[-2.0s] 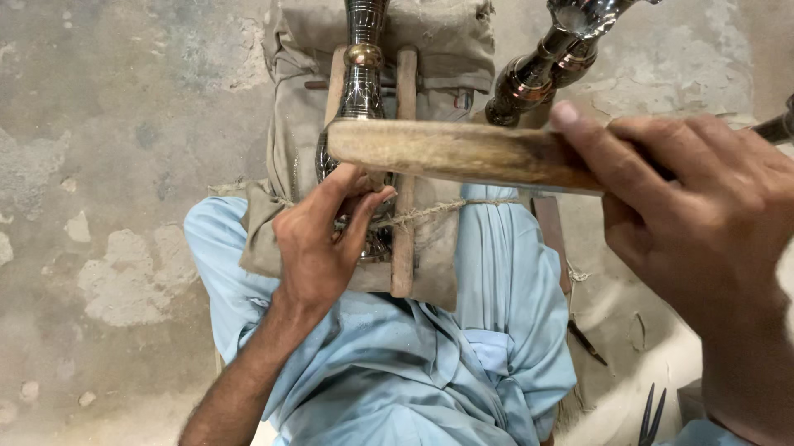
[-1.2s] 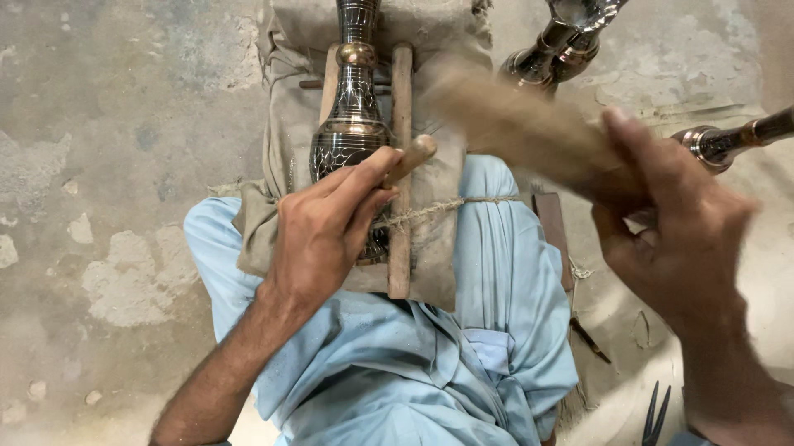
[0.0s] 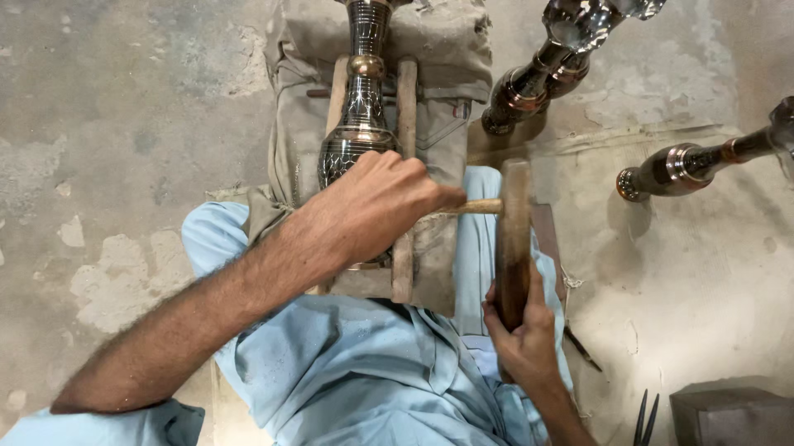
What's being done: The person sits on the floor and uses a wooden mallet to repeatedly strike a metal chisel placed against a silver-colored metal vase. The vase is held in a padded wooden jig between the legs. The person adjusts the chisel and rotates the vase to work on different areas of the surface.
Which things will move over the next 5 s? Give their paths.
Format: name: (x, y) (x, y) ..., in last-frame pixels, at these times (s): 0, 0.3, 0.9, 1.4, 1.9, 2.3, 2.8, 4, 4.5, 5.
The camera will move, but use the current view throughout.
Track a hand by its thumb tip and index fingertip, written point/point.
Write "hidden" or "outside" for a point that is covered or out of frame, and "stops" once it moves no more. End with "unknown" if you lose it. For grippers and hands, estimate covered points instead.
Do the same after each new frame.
flat wooden mallet: (514, 248) (506, 225) (418, 134) (395, 135) (543, 142) (553, 140) (514, 140) (532, 33) (618, 147) (523, 137)
slim chisel: (469, 207) (354, 121) (302, 172) (311, 176) (325, 80) (385, 81) (398, 92) (381, 88) (413, 138) (394, 97)
engraved metal vase: (361, 134) (361, 134) (348, 143) stops
left hand: (403, 195)/(460, 184) (345, 182)/(341, 116) (297, 215)/(304, 160) (301, 214)/(321, 168) (331, 138)/(324, 68) (362, 137)/(387, 71) (365, 142)/(399, 82) (359, 141)/(376, 77) (365, 164)/(408, 126) (362, 146)/(390, 85)
right hand: (483, 308)/(513, 257) (478, 268)/(488, 245) (392, 189)/(397, 126) (368, 193)/(388, 119) (444, 204)/(462, 188) (523, 205)/(543, 155) (535, 194)/(545, 116) (553, 119)/outside (580, 189)/(635, 119) (557, 202)/(542, 120)

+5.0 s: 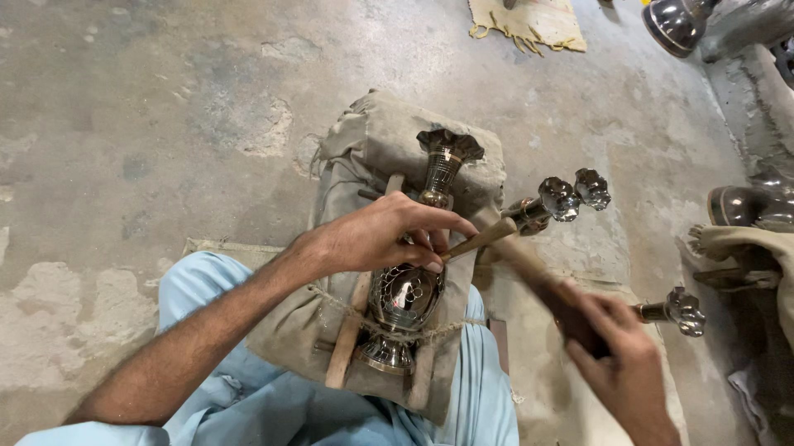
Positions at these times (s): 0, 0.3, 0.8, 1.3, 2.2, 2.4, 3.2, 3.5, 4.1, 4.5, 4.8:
flat wooden mallet: (548, 287) (605, 250) (594, 164) (537, 124) (574, 251) (612, 257) (595, 253) (617, 238) (544, 183) (490, 117) (458, 121)
slim chisel: (478, 240) (473, 233) (437, 211) (406, 211) (464, 238) (473, 252) (467, 235) (464, 234) (422, 209) (386, 209) (378, 214)
left hand: (438, 268)/(476, 231) (436, 265)/(471, 225) (423, 254)/(432, 205) (417, 256)/(401, 208) (430, 271)/(458, 230) (428, 270)/(470, 241) (429, 264)/(462, 225) (428, 260)/(461, 224) (414, 254)/(417, 206) (402, 251)/(388, 205) (397, 256)/(378, 209)
right hand: (565, 343)/(569, 283) (613, 309)/(634, 243) (613, 237)/(612, 170) (597, 189)/(561, 112) (604, 320)/(603, 245) (597, 327)/(621, 259) (603, 315)/(620, 257) (623, 296)/(647, 236) (610, 219)/(585, 154) (564, 160)/(512, 100) (540, 155)/(469, 88)

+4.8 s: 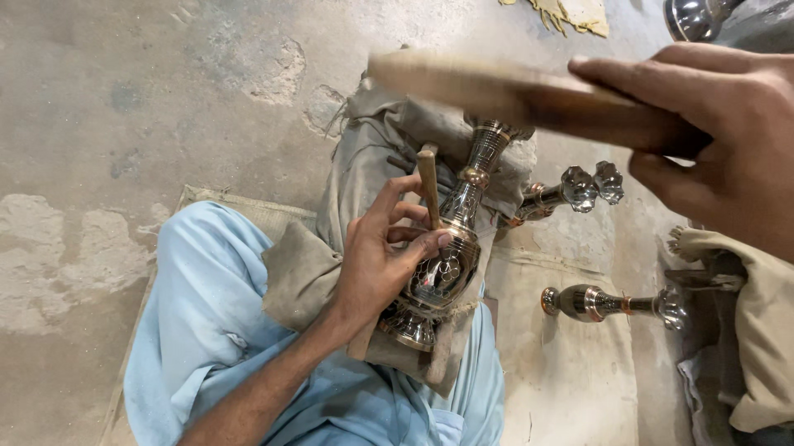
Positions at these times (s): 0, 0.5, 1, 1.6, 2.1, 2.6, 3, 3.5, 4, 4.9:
flat wooden mallet: (552, 103) (574, 141) (598, 173) (703, 213) (670, 280) (611, 276) (581, 269) (614, 209) (608, 188) (545, 122)
slim chisel: (431, 190) (433, 190) (468, 201) (497, 220) (509, 256) (491, 207) (498, 206) (488, 201) (473, 201) (424, 194)
left hand: (446, 237)/(429, 185) (447, 237)/(436, 188) (459, 242)/(462, 190) (463, 255)/(495, 209) (457, 269)/(504, 244) (461, 239)/(490, 195) (460, 239)/(495, 197) (457, 238)/(483, 193) (452, 239)/(471, 189) (440, 238)/(423, 190)
right hand: (636, 153)/(578, 68) (657, 163)/(597, 104) (667, 220)/(642, 133) (686, 295)/(721, 236) (641, 308)/(685, 271) (615, 325)/(643, 272) (610, 317)/(615, 264) (660, 269)/(649, 190) (658, 243)/(645, 163) (617, 159)/(564, 97)

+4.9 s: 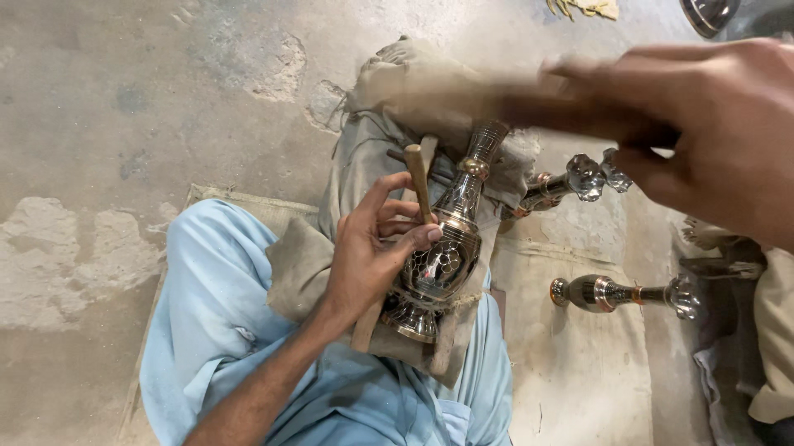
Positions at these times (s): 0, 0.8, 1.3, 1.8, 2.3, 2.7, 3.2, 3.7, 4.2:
flat wooden mallet: (540, 109) (485, 127) (595, 157) (698, 239) (590, 325) (575, 253) (607, 173) (586, 167) (563, 157)
slim chisel: (421, 186) (409, 200) (453, 201) (493, 241) (498, 290) (448, 191) (453, 196) (442, 197) (418, 199)
left hand: (437, 230)/(419, 182) (434, 238)/(410, 190) (448, 241)/(451, 188) (451, 259)/(495, 229) (448, 265)/(495, 275) (440, 235)/(447, 178) (439, 234)/(453, 179) (439, 236)/(441, 184) (431, 239)/(413, 184)
right hand: (614, 144)/(558, 83) (595, 134)/(512, 74) (654, 221)/(643, 128) (640, 289)/(673, 249) (609, 310)/(624, 293) (613, 308)/(609, 240) (678, 233)/(655, 146) (666, 215)/(620, 133) (661, 194)/(611, 107)

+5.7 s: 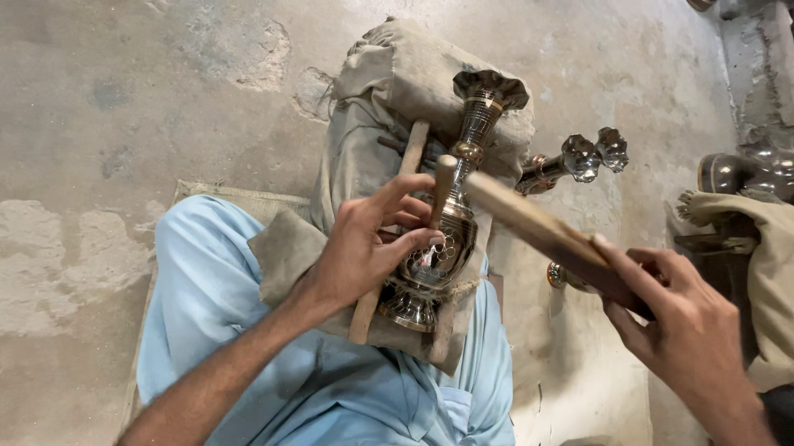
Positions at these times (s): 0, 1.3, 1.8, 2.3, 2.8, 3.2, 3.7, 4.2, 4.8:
flat wooden mallet: (564, 245) (585, 199) (598, 251) (572, 238) (601, 103) (531, 132) (504, 133) (493, 144) (536, 253)
slim chisel: (440, 196) (466, 214) (493, 243) (413, 193) (416, 192) (413, 194) (404, 202) (386, 210) (505, 251)
left hand: (438, 236)/(439, 184) (442, 245)/(461, 195) (448, 264)/(493, 232) (425, 232)/(412, 177) (425, 233)/(416, 176) (423, 234)/(410, 177) (420, 236)/(405, 186) (415, 243)/(383, 204) (460, 267)/(505, 239)
right hand: (604, 297)/(602, 240) (655, 257)/(632, 163) (640, 288)/(660, 238) (613, 295)/(608, 225) (667, 190)/(655, 102) (620, 156)/(551, 97) (593, 142)/(536, 86) (614, 164)/(554, 92) (581, 303)/(582, 245)

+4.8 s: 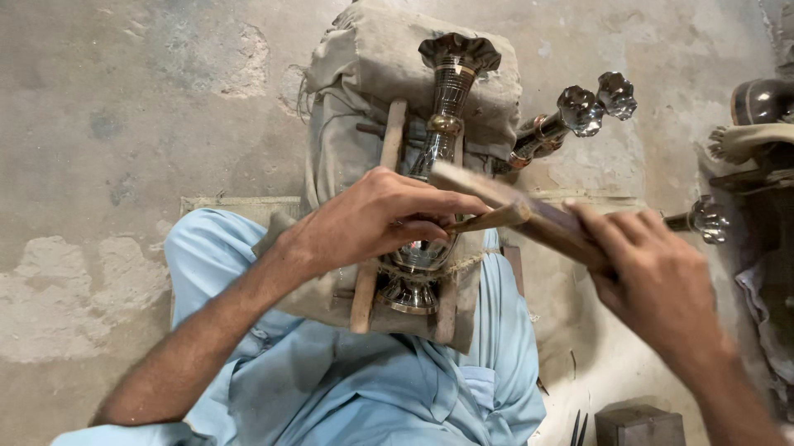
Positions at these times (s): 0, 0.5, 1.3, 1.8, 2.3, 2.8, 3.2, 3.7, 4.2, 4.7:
flat wooden mallet: (533, 218) (592, 273) (543, 207) (504, 132) (495, 128) (559, 165) (650, 190) (566, 253) (535, 201) (419, 53)
slim chisel: (488, 221) (486, 250) (398, 186) (387, 200) (414, 190) (458, 201) (471, 216) (482, 245) (370, 200) (363, 204)
left hand: (444, 243)/(485, 208) (428, 239)/(490, 233) (415, 224)/(394, 173) (412, 226)/(382, 183) (419, 225)/(407, 173) (433, 237)/(450, 186) (437, 246)/(467, 201) (429, 252)/(484, 232) (400, 229)/(372, 188) (398, 232)/(365, 192)
right hand: (588, 263)/(580, 203) (621, 286)/(644, 264) (615, 260)/(591, 197) (627, 134)/(532, 52) (618, 157)/(551, 59) (644, 231)/(636, 141) (642, 273)/(690, 187) (612, 276)/(617, 233) (601, 249)/(577, 188) (556, 107)/(471, 12)

